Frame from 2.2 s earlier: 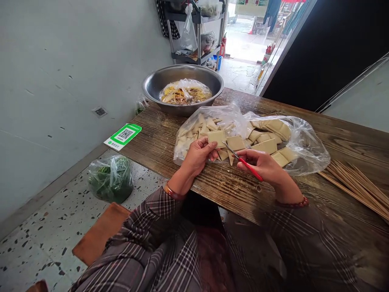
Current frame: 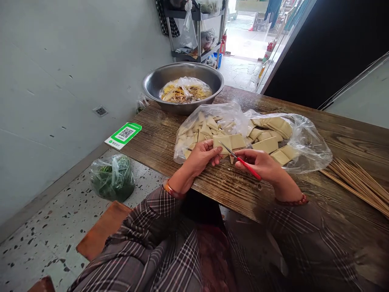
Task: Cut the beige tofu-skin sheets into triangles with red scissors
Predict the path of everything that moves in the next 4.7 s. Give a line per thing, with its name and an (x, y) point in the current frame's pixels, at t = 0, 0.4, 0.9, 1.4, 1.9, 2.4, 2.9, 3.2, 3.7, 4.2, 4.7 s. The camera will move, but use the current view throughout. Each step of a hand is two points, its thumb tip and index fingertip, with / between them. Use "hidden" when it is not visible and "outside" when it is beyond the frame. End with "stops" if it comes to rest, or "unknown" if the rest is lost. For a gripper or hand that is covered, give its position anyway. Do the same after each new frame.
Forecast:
red-handled scissors: (243, 161) (243, 161) (243, 161) (239, 160) (260, 143) (260, 141) (260, 144) (251, 151) (249, 155) (245, 160) (242, 159)
beige tofu-skin sheet: (222, 144) (223, 145) (224, 146) (225, 148) (213, 123) hidden hidden hidden hidden hidden hidden
beige tofu-skin sheet: (238, 141) (238, 141) (238, 141) (238, 141) (238, 141) (241, 141) (228, 125) (222, 135) (218, 138) (215, 133) (218, 136)
left hand: (227, 148)/(221, 152) (229, 150)/(223, 153) (224, 144)/(221, 151) (226, 146)/(220, 152) (214, 128)/(212, 122) (238, 150)/(236, 140) (232, 127)/(226, 128) (226, 137)/(219, 135) (224, 143)/(215, 133) (217, 137)/(211, 135) (221, 139)/(215, 138)
right hand: (231, 166)/(229, 158) (231, 165)/(229, 160) (232, 166)/(231, 159) (227, 161)/(229, 161) (255, 138)/(247, 137) (256, 135)/(248, 135) (254, 140)/(245, 137) (243, 151)/(237, 144) (239, 157)/(236, 149) (234, 163)/(232, 155) (233, 162)/(229, 156)

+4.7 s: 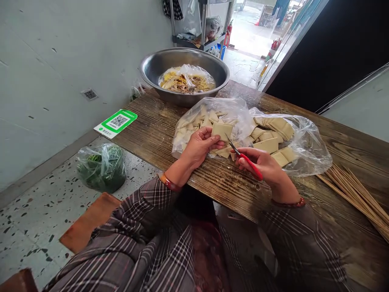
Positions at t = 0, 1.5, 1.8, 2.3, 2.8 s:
beige tofu-skin sheet: (222, 132) (224, 140) (224, 139) (228, 144) (228, 143)
left hand: (225, 135)/(217, 133) (227, 144)/(222, 141) (224, 138)/(220, 141) (229, 142)/(223, 146) (230, 142)/(223, 147)
right hand: (236, 160)/(230, 153) (233, 163)/(229, 156) (232, 162)/(229, 157) (231, 161)/(228, 155) (228, 160)/(230, 155)

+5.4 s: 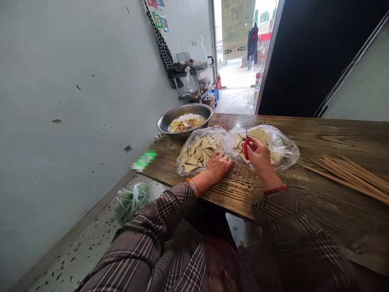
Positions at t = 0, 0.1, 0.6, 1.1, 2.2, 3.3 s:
red-handled scissors: (246, 145) (248, 144) (266, 138) (275, 140) (272, 142) (254, 171)
beige tofu-skin sheet: (250, 153) (250, 153) (250, 153) (257, 150) (251, 152) (230, 171)
left hand: (228, 165)/(229, 165) (228, 164)/(228, 164) (226, 156)/(230, 154) (252, 153)/(252, 152) (242, 156)/(246, 153) (232, 173)/(230, 161)
right hand: (241, 142)/(244, 138) (242, 141)/(245, 137) (262, 134)/(263, 130) (271, 136)/(270, 133) (268, 138)/(268, 133) (248, 170)/(248, 161)

